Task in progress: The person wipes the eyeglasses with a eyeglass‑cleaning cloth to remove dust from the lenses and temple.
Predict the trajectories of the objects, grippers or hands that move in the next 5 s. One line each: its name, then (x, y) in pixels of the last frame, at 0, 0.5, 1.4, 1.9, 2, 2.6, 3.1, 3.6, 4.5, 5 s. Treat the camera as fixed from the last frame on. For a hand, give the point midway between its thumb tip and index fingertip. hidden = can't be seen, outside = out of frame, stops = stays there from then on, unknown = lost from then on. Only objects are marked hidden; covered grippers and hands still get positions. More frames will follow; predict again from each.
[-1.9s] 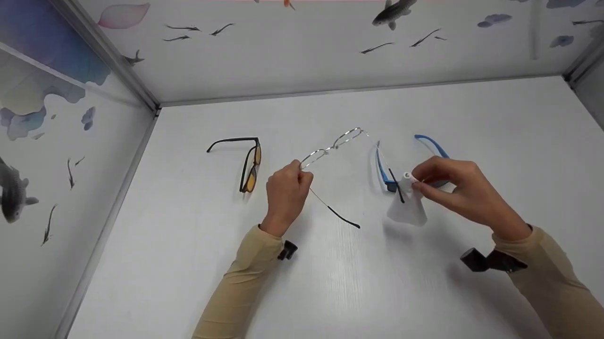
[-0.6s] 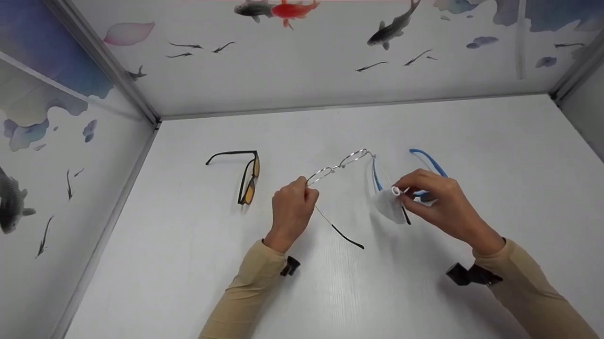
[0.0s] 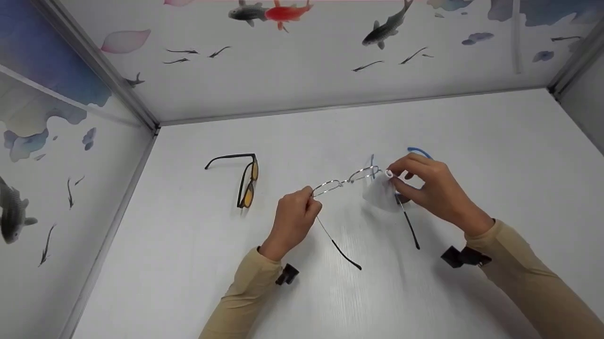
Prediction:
silver wire-frame eyeglasses: (345, 182) (347, 185) (338, 175) (341, 176) (341, 177) (347, 177) (350, 181) (355, 183) (351, 168) (339, 162)
white cleaning cloth: (381, 190) (381, 189) (392, 213) (391, 230) (385, 232) (357, 243) (351, 243) (343, 228) (344, 214) (357, 228)
left hand: (315, 207) (319, 212) (314, 203) (318, 199) (319, 199) (325, 200) (330, 204) (333, 204) (334, 196) (323, 191)
right hand: (394, 180) (392, 177) (402, 211) (401, 228) (397, 233) (368, 242) (357, 234) (341, 218) (342, 206) (365, 223)

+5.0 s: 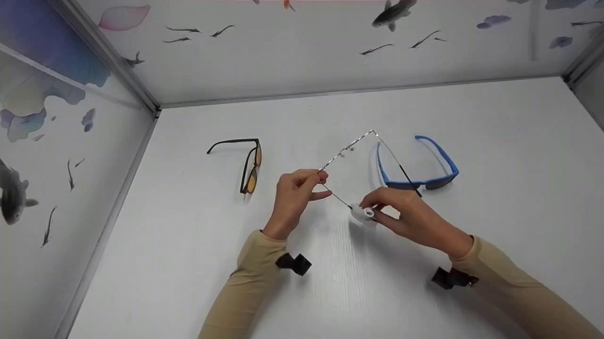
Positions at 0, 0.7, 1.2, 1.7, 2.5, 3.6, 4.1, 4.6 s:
silver wire-frame eyeglasses: (345, 149) (334, 140) (333, 138) (342, 139) (345, 136) (301, 108) (321, 127) (319, 154)
white cleaning cloth: (362, 217) (370, 224) (364, 222) (353, 206) (338, 191) (393, 196) (398, 196) (400, 195)
left hand: (328, 178) (316, 169) (316, 166) (330, 169) (336, 168) (294, 137) (300, 149) (298, 177)
right hand: (371, 211) (385, 220) (380, 218) (360, 198) (347, 177) (403, 186) (410, 187) (413, 186)

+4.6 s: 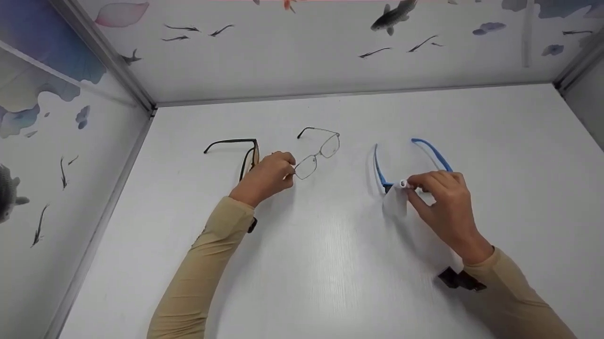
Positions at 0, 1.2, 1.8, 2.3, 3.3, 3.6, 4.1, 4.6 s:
silver wire-frame eyeglasses: (317, 155) (311, 175) stops
blue sunglasses: (417, 186) (417, 186) (417, 186) (421, 186) (408, 176) (400, 165) (402, 158) (401, 149)
white cleaning cloth: (397, 197) (426, 189) (444, 178) (451, 176) (454, 177) (446, 178) (407, 176) (390, 183)
left hand: (296, 177) (297, 173) (376, 177) (387, 184) (376, 190) (370, 186) (379, 189) (379, 186)
right hand: (410, 188) (443, 176) (461, 164) (469, 163) (469, 163) (454, 163) (410, 169) (394, 184)

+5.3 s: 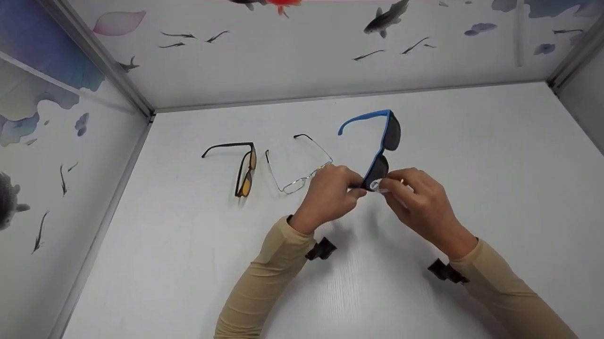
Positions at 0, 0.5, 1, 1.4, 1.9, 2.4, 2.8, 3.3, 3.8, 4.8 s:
blue sunglasses: (382, 152) (379, 148) (371, 153) (367, 151) (372, 157) (364, 158) (364, 163) (382, 169) (375, 164) (372, 166)
white cleaning cloth: (378, 186) (366, 174) (379, 164) (372, 194) (369, 169) (381, 187) (400, 167) (396, 146) (392, 165) (396, 160)
left hand: (370, 192) (366, 189) (362, 191) (360, 191) (363, 197) (357, 197) (354, 200) (367, 206) (362, 203) (359, 203)
right hand: (385, 186) (374, 175) (382, 165) (369, 188) (373, 171) (378, 188) (401, 160) (396, 147) (390, 165) (394, 161)

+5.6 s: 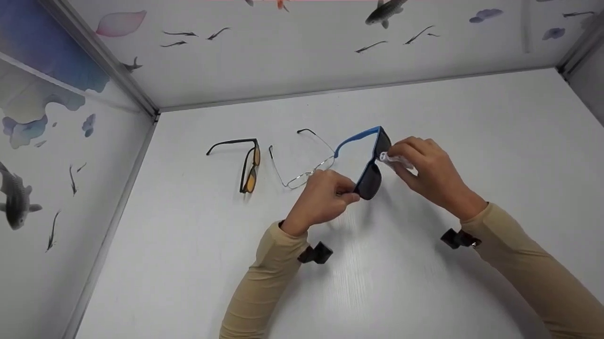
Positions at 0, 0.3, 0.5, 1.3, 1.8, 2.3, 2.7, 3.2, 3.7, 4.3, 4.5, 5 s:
blue sunglasses: (375, 161) (382, 164) (380, 164) (373, 149) (376, 145) (375, 147) (386, 150) (381, 153) (382, 157) (381, 162) (385, 160) (389, 160)
white cleaning cloth: (394, 161) (401, 143) (386, 152) (391, 186) (391, 168) (383, 163) (369, 160) (359, 165) (365, 168) (359, 182) (367, 171) (365, 182)
left hand: (364, 198) (367, 203) (367, 202) (362, 190) (368, 184) (361, 184) (364, 191) (365, 187) (359, 188) (360, 190) (363, 193) (368, 190)
right hand: (394, 161) (399, 145) (391, 152) (396, 183) (397, 164) (387, 160) (378, 161) (366, 165) (375, 171) (363, 180) (376, 169) (371, 179)

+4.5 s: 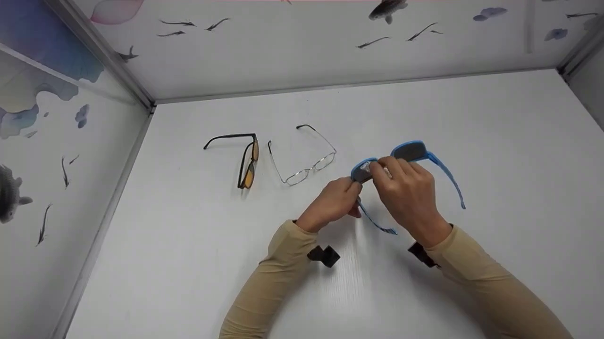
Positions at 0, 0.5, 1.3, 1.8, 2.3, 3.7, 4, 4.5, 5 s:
white cleaning cloth: (368, 169) (366, 180) (363, 171) (360, 168) (386, 163) (412, 149) (395, 149) (411, 146) (405, 155)
right hand: (377, 167) (371, 177) (373, 172) (368, 170) (393, 166) (418, 149) (403, 150) (415, 145) (410, 155)

